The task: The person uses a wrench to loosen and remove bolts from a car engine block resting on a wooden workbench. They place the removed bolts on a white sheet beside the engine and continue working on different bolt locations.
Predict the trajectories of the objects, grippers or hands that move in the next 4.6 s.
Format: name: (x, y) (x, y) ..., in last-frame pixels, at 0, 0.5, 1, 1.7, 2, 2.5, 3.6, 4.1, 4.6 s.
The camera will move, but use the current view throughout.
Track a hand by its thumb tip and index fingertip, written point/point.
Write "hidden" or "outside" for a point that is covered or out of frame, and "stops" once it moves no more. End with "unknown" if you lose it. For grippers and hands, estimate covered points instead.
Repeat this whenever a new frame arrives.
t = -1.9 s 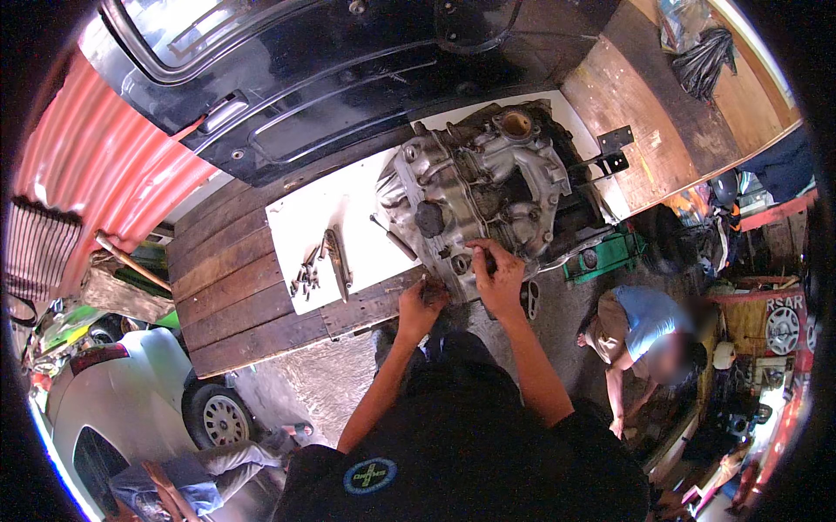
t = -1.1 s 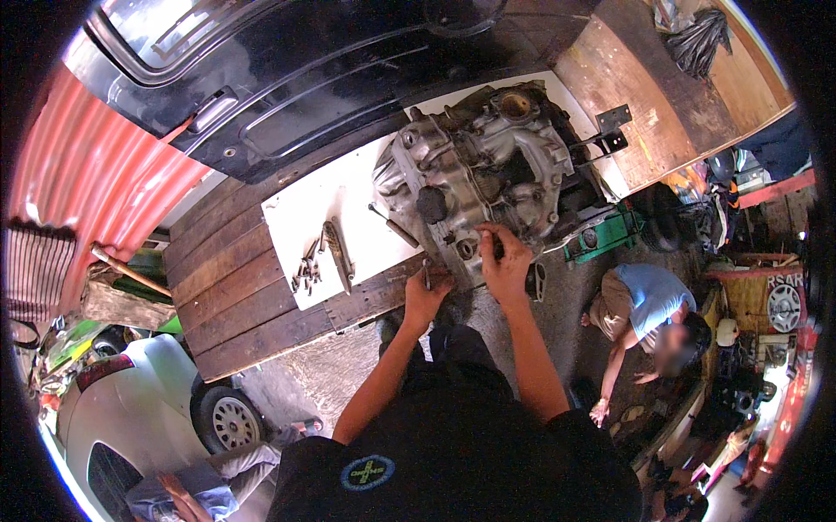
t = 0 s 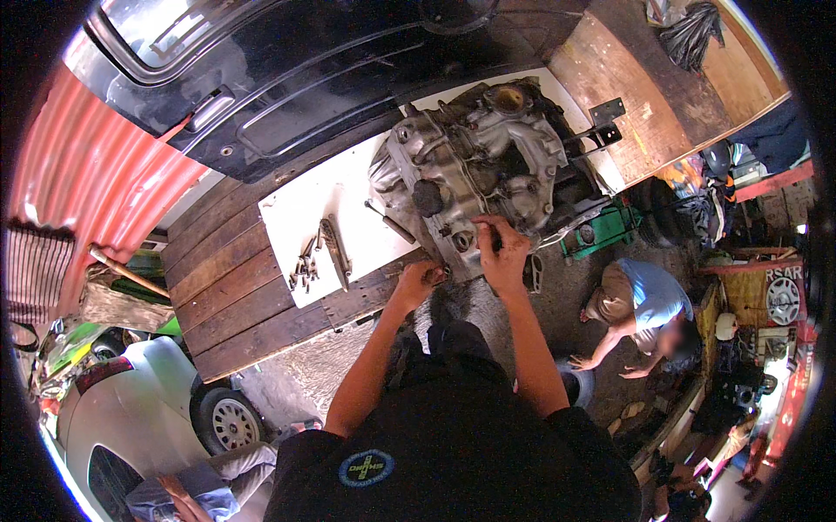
small metal wrench: (432, 274) (434, 272) (434, 270) (439, 279) (450, 290) (423, 283) (431, 270) (445, 284) (435, 286)
left hand: (440, 272)/(439, 266) (441, 268)/(441, 267) (442, 262)/(438, 269) (444, 277)/(445, 275) (449, 277)/(455, 293) (424, 279)/(423, 280) (440, 270)/(438, 269) (443, 274)/(449, 298) (437, 278)/(438, 298)

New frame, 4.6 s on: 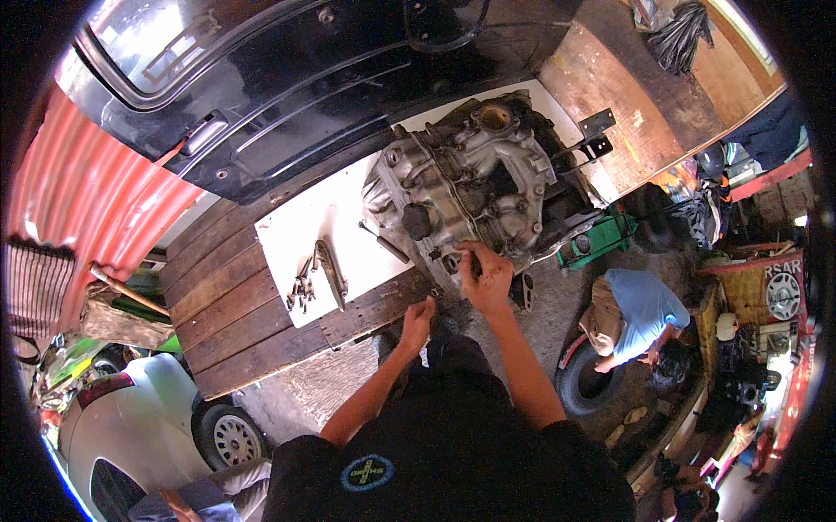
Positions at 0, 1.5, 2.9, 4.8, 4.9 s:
small metal wrench: (430, 304) (424, 300) (418, 279) stops
left hand: (431, 297)/(432, 316) (423, 295)/(425, 317) (424, 287)/(424, 281) stops
right hand: (464, 254)/(461, 248) (466, 251)/(464, 246) (459, 262)/(456, 256) (451, 251)/(440, 233) (451, 251)/(440, 234)

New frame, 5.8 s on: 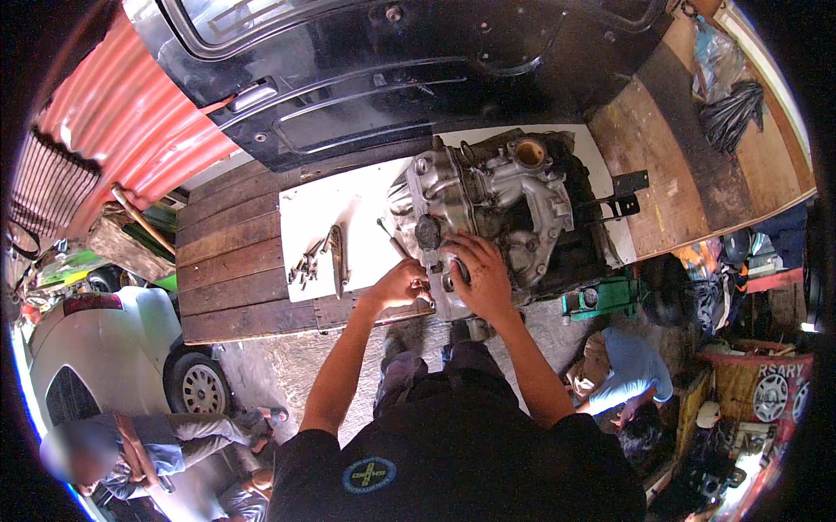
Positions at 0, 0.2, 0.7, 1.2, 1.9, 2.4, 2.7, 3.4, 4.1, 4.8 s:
small metal wrench: (421, 292) (419, 303) (425, 316) (414, 293) (418, 289) (419, 306) (434, 325) (418, 291) (418, 291) (433, 326)
left hand: (431, 300)/(424, 291) (431, 304)/(428, 300) (424, 314)/(428, 332) (414, 298)/(416, 297) (424, 292)/(424, 287) (426, 302)/(425, 306) (432, 316)/(434, 327) (420, 297)/(418, 291) (430, 301)/(424, 292) (429, 310)/(432, 334)

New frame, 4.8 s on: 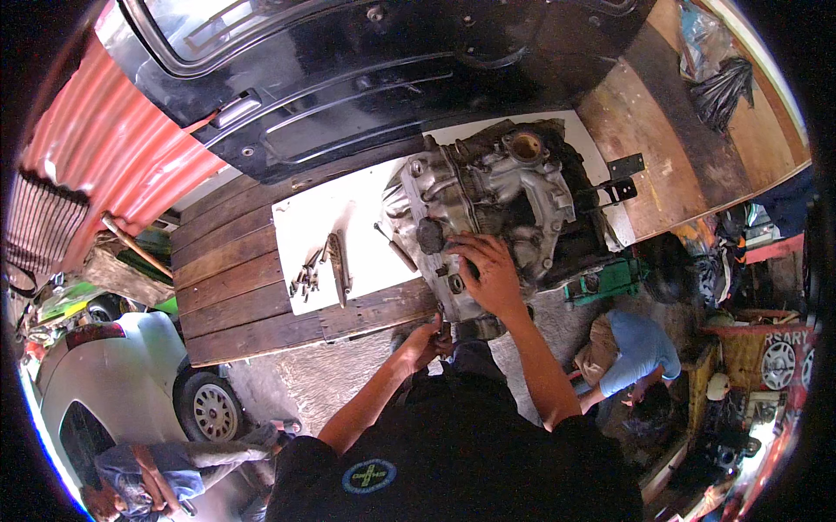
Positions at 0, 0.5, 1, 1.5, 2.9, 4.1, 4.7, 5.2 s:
small metal wrench: (440, 326) (425, 312) (424, 287) (423, 293) (425, 293) (423, 294) (425, 291) (424, 302)
left hand: (436, 311)/(441, 334) (431, 311)/(423, 316) (431, 299)/(425, 281) (431, 294)/(430, 290) (431, 296)/(430, 292) (426, 301)/(423, 286) (430, 298)/(424, 287) (434, 304)/(430, 307)

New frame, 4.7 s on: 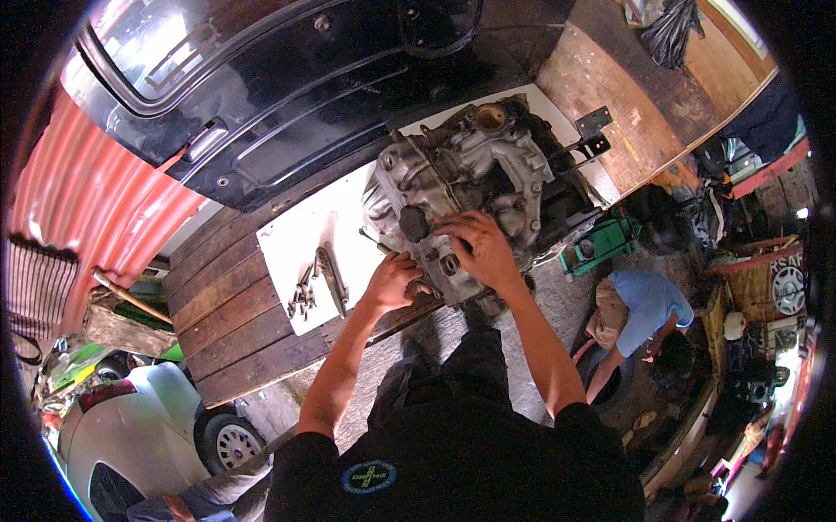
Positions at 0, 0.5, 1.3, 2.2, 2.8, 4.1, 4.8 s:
left hand: (427, 290)/(419, 281) (433, 297)/(430, 301) (419, 297)/(422, 318) (424, 289)/(420, 277) (433, 297)/(432, 297) (422, 291)/(420, 281) (425, 290)/(422, 279)

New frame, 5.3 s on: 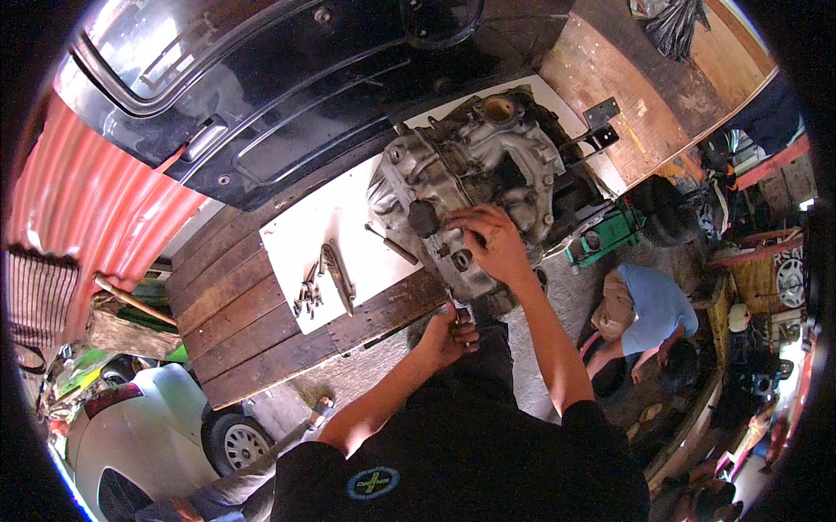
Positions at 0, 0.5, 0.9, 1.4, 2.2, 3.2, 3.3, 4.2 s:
small metal wrench: (455, 308) (435, 300) (428, 279) (429, 273) (432, 272) (437, 301) (432, 295) (433, 273)
left hand: (449, 296)/(459, 319) (435, 300)/(431, 298) (424, 287)/(432, 282) (421, 280)/(429, 276) (424, 278)/(432, 272) (437, 300)/(445, 318) (433, 299)/(437, 312) (434, 280)/(429, 271)

